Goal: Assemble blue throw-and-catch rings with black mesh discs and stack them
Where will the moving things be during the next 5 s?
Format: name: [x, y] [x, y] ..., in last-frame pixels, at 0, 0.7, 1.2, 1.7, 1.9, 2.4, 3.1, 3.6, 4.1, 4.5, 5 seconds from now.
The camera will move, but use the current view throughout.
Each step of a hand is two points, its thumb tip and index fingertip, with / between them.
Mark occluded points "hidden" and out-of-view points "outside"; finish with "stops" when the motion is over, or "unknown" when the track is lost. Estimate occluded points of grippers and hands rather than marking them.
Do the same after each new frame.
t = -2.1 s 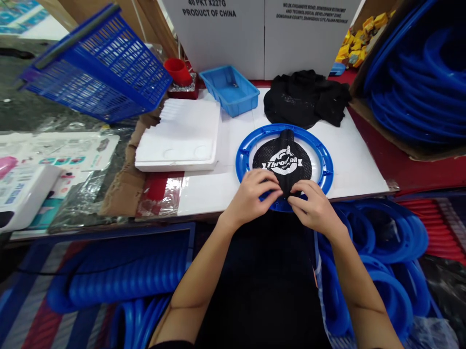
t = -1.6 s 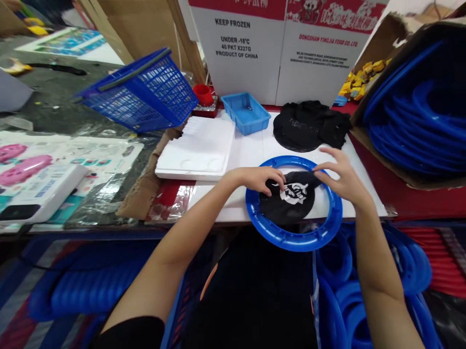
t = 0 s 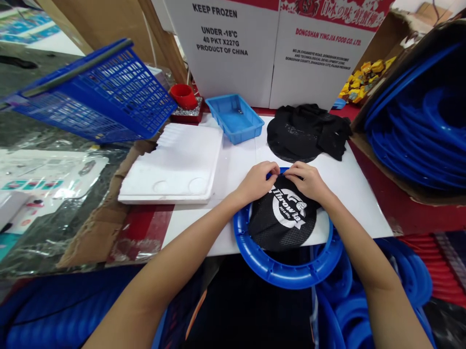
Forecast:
blue plastic ring: [288, 227] [288, 227] [288, 226] [289, 219] [289, 217] [281, 221] [274, 251] stops
black mesh disc with white Throw Ball logo: [285, 212] [284, 213] [284, 213] [285, 211] [285, 211] [279, 220] [276, 252] [275, 248] [276, 246] stops
left hand: [275, 176]/[279, 177] [276, 176]/[282, 178] [276, 176]/[281, 178] [264, 182]/[257, 178] [267, 175]/[260, 175] [282, 206]/[280, 201] [285, 215]/[287, 208] [283, 195]/[285, 196] stops
right hand: [287, 174]/[282, 176] [290, 175]/[280, 178] [287, 174]/[280, 177] [317, 215]/[324, 211] [316, 212]/[318, 210] [304, 197]/[300, 198] [291, 215]/[293, 214] [290, 201]/[291, 199] [288, 196]/[289, 195] stops

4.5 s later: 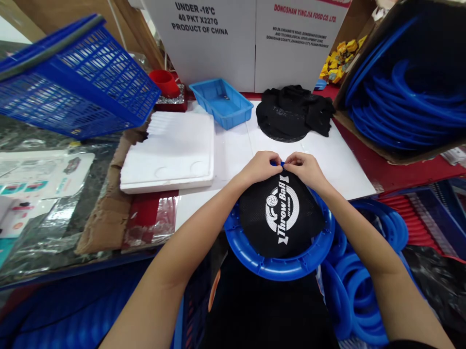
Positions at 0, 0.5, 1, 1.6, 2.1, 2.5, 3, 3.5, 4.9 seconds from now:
blue plastic ring: [280, 220] [279, 220] [279, 219] [279, 220] [285, 214] [297, 216] [296, 211] stops
black mesh disc with white Throw Ball logo: [281, 213] [280, 212] [280, 212] [280, 213] [285, 208] [297, 210] [296, 204] stops
left hand: [279, 168]/[280, 168] [279, 167]/[279, 169] [278, 167]/[280, 169] [279, 167]/[279, 169] [278, 176]/[282, 167] [285, 186]/[283, 178] [273, 169]/[273, 170] [278, 190]/[275, 178] [274, 170]/[273, 166]
right hand: [285, 166]/[286, 166] [284, 166]/[284, 167] [287, 166]/[285, 167] [286, 165]/[284, 166] [296, 164]/[291, 163] [303, 177]/[298, 170] [297, 166]/[293, 167] [289, 177]/[289, 173] [297, 160]/[294, 165]

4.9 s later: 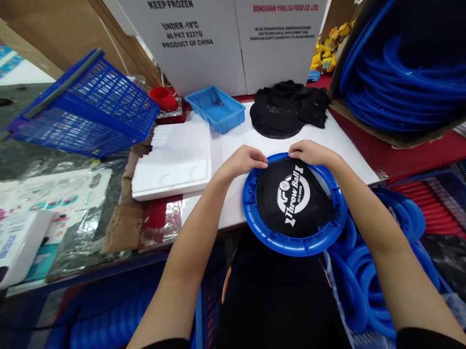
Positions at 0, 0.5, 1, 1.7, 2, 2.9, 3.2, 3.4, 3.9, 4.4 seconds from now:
blue plastic ring: [295, 204] [295, 202] [295, 203] [295, 203] [295, 203] [307, 207] [302, 206] [304, 205] [298, 210] [290, 195]
black mesh disc with white Throw Ball logo: [294, 197] [294, 195] [294, 196] [295, 196] [295, 196] [303, 200] [297, 198] [299, 197] [296, 200] [285, 187]
left hand: [268, 167]/[268, 164] [268, 165]/[269, 163] [266, 165]/[268, 164] [275, 162]/[278, 164] [277, 161]/[278, 163] [275, 161]/[277, 161] [272, 163]/[275, 164] [273, 162]/[277, 163] [273, 161]/[278, 161] [265, 160]/[271, 156]
right hand: [291, 155]/[290, 160] [291, 155]/[289, 158] [284, 154]/[285, 159] [283, 157]/[284, 159] [282, 155]/[282, 158] [283, 158]/[287, 160] [282, 158]/[285, 160] [282, 158]/[284, 160] [281, 157]/[283, 161] [299, 170]/[301, 168]

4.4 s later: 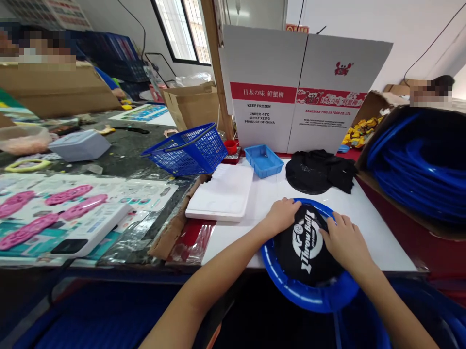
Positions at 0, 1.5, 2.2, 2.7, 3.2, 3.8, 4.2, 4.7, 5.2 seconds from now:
blue plastic ring: [310, 253] [304, 264] [304, 260] [302, 260] [303, 260] stops
black mesh disc with white Throw Ball logo: [307, 242] [303, 257] [301, 252] [300, 254] [300, 254] [300, 249] stops
left hand: [292, 210]/[298, 207] [299, 214]/[300, 217] [300, 209]/[302, 209] [300, 210]/[301, 208] [298, 216]/[298, 217] [293, 209]/[295, 211] [291, 207]/[294, 207] stops
right hand: [324, 228]/[326, 227] [330, 227]/[329, 229] [331, 222]/[332, 227] [332, 223]/[333, 228] [323, 225]/[320, 225] [325, 216]/[326, 223] [325, 215]/[326, 221] [325, 216]/[325, 220] [324, 214]/[322, 215]

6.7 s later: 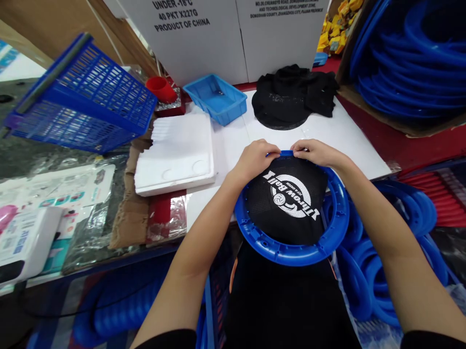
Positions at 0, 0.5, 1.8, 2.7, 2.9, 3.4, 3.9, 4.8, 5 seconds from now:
blue plastic ring: [292, 207] [291, 206] [290, 207] [290, 200] [292, 200] [289, 202] [290, 199] [287, 195] [287, 196]
left hand: [277, 155]/[282, 155] [278, 156]/[282, 156] [283, 162]/[284, 162] [278, 164]/[276, 155] [282, 172]/[279, 162] [280, 174]/[271, 170] [270, 155]/[270, 156] [270, 150]/[271, 147] [274, 149]/[275, 151]
right hand: [293, 155]/[294, 157] [294, 155]/[293, 157] [285, 154]/[284, 157] [309, 181]/[308, 174] [310, 175]/[309, 174] [309, 172]/[315, 169] [315, 161]/[315, 160] [317, 157]/[311, 159] [308, 160]/[300, 157]

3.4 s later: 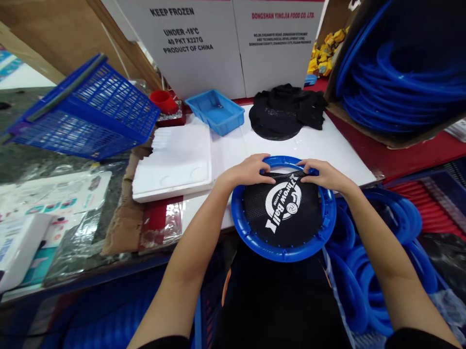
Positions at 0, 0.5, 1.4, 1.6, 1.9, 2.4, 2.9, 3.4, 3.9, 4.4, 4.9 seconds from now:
left hand: [275, 182]/[266, 178] [266, 163]/[266, 165] [266, 159]/[267, 156] [269, 158]/[270, 160] [276, 177]/[278, 167] [272, 165]/[271, 165] [273, 160]/[272, 163] [273, 161]/[270, 165] [275, 166]/[272, 166] [279, 175]/[279, 170] [282, 176]/[278, 176]
right hand: [302, 180]/[308, 177] [307, 169]/[308, 169] [309, 166]/[304, 167] [301, 168]/[293, 166] [294, 176]/[288, 170] [299, 166]/[298, 166] [298, 163]/[297, 165] [298, 166]/[298, 168] [298, 167]/[297, 171] [289, 168]/[283, 166] [288, 181]/[282, 177]

